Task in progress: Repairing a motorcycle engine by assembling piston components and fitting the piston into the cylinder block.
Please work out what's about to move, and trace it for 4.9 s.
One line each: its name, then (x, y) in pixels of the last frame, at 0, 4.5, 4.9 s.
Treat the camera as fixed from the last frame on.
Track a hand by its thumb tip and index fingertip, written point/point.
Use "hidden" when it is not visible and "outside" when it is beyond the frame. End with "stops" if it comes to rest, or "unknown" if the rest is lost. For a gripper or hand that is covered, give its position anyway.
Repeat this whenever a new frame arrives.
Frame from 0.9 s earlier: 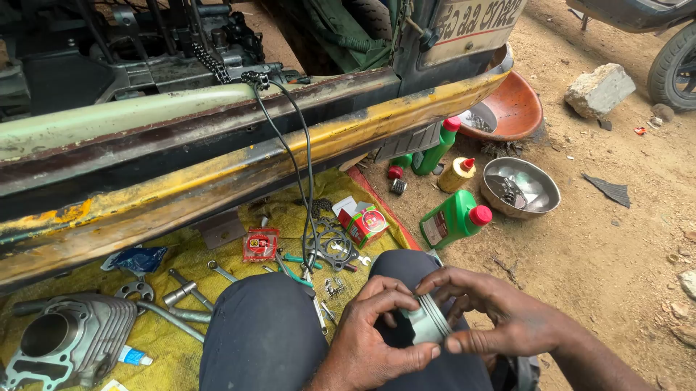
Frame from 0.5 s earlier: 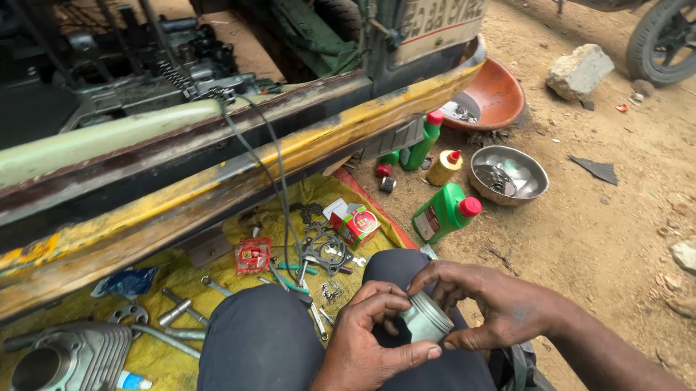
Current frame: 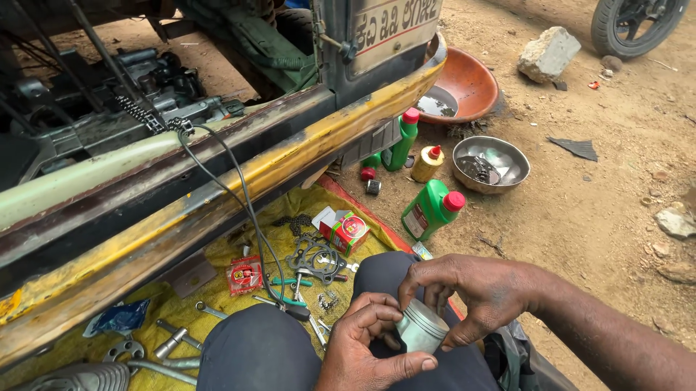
silver piston: (420, 328) (378, 325) (369, 322)
silver piston ring: hidden (419, 220) (450, 274)
left hand: (424, 362)/(408, 323) (355, 341)/(356, 331) (313, 346)/(341, 322)
right hand: (450, 353)/(405, 311) (434, 231)/(430, 218) (453, 260)/(448, 254)

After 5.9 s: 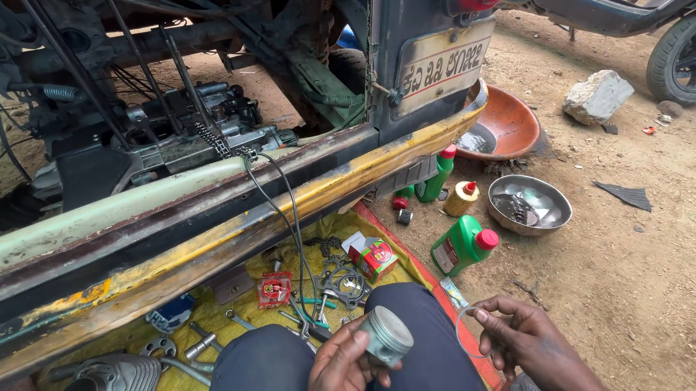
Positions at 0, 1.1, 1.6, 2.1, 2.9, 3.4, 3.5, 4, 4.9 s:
silver piston: (384, 336) (378, 329) (386, 322) (409, 331) (414, 334) (400, 336) (389, 333) (396, 356) (402, 318)
silver piston ring: (475, 331) (385, 315) (391, 311) (414, 320) (415, 330) (439, 333) (451, 361) (453, 370) (455, 386)
left hand: (358, 336)/(376, 317) (345, 322)/(357, 315) (351, 325)/(364, 304) (416, 370)/(387, 318) (422, 369)/(394, 311) (410, 366)/(369, 302) (399, 361)/(354, 303) (361, 345)/(367, 330) (408, 345)/(381, 299)
right hand: (482, 311)/(477, 318) (398, 350)/(400, 338) (407, 349)/(408, 337) (436, 355)/(439, 342) (434, 368)/(436, 354) (455, 365)/(462, 356) (459, 358)/(466, 350) (405, 260)/(407, 253) (459, 281)/(452, 271)

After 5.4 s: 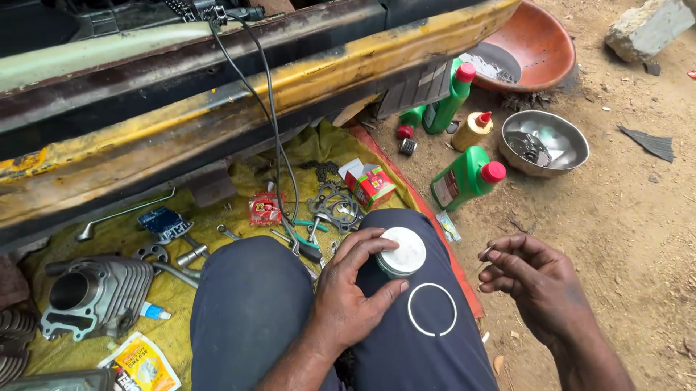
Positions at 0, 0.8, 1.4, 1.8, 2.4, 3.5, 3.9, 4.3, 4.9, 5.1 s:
silver piston: (400, 252) (405, 234) (407, 233) (410, 233) (413, 233) (415, 233) (415, 234) (416, 236) (412, 238) (409, 238)
dark piston ring: (490, 262) (486, 292) (500, 290) (415, 228) (417, 229) (420, 230) (420, 230) (421, 232) (416, 233) (414, 233)
left hand: (404, 287)/(392, 247) (408, 256)/(395, 216) (412, 254)/(402, 215) (416, 257)/(404, 214) (418, 266)/(409, 224) (404, 260)/(395, 223) (394, 244)/(394, 245) (398, 247)/(397, 250) (229, 259)/(190, 226) (198, 339)/(182, 318)
right hand: (501, 254)/(494, 248) (495, 276)/(490, 267) (515, 307)/(503, 307) (440, 260)/(435, 245) (441, 262)/(432, 246) (428, 266)/(438, 254) (427, 267)/(436, 258) (427, 270)/(437, 258) (427, 270)/(435, 263) (425, 269)/(433, 262)

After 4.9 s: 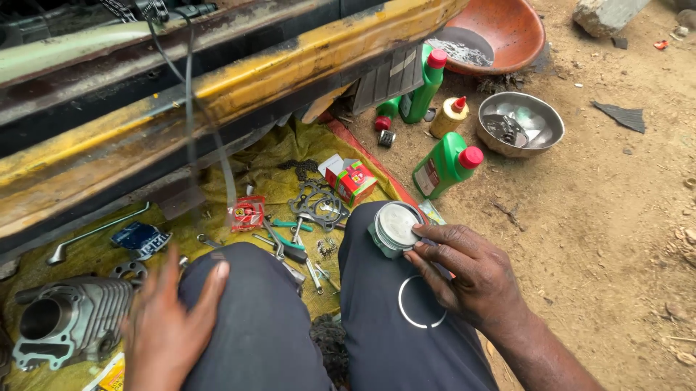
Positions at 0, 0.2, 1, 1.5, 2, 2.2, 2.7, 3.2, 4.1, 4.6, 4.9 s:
left hand: (213, 268)/(169, 237) (193, 351)/(175, 331) (389, 257)/(397, 216) (392, 252)/(393, 221) (391, 254)/(389, 225) (387, 255)/(386, 227) (385, 262)/(382, 228) (386, 267)/(380, 221) (402, 270)/(384, 204) (399, 265)/(369, 170) (395, 269)/(379, 177)
right hand: (413, 260)/(420, 252) (410, 259)/(418, 251) (412, 259)/(420, 251) (411, 256)/(420, 245) (407, 257)/(419, 250) (403, 256)/(417, 241) (403, 259)/(411, 232) (401, 261)/(409, 230) (426, 256)/(431, 218) (415, 260)/(399, 186) (411, 263)/(380, 214)

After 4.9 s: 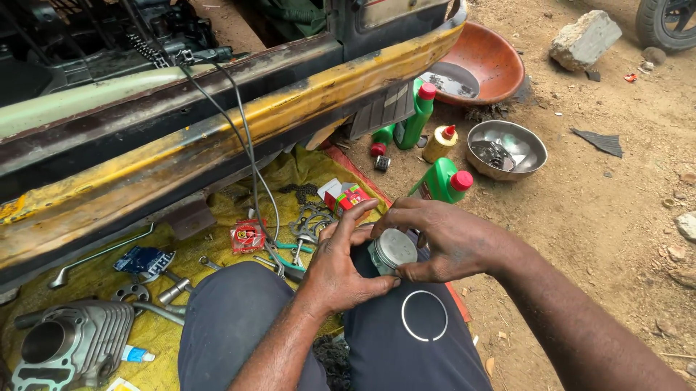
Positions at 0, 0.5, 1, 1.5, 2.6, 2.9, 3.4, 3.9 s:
silver piston ring: (424, 316) (424, 316) (424, 316) (427, 314) (399, 246) (401, 246) (400, 252) hidden
left hand: (392, 285)/(375, 199) (395, 286)/(378, 203) (397, 288)/(392, 233) (397, 293)/(391, 245) (398, 291)/(389, 236) (406, 279)/(385, 240) (400, 284)/(379, 247) (410, 292)/(388, 230)
right hand: (407, 278)/(377, 233) (402, 275)/(385, 227) (460, 332)/(452, 326) (449, 352)/(446, 339) (422, 279)/(420, 265) (421, 279)/(424, 267) (426, 275)/(429, 264) (430, 276)/(439, 260)

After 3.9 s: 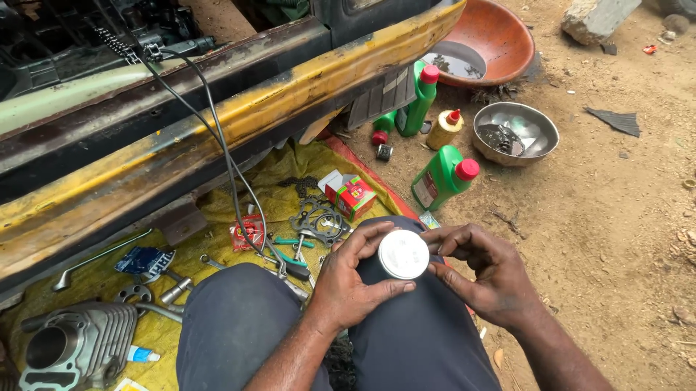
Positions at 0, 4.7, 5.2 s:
silver piston: (403, 255) (6, 68) (6, 68)
dark rag: (340, 361) (245, 306) hidden
left hand: (412, 291)/(389, 225) (283, 281)/(272, 271) unknown

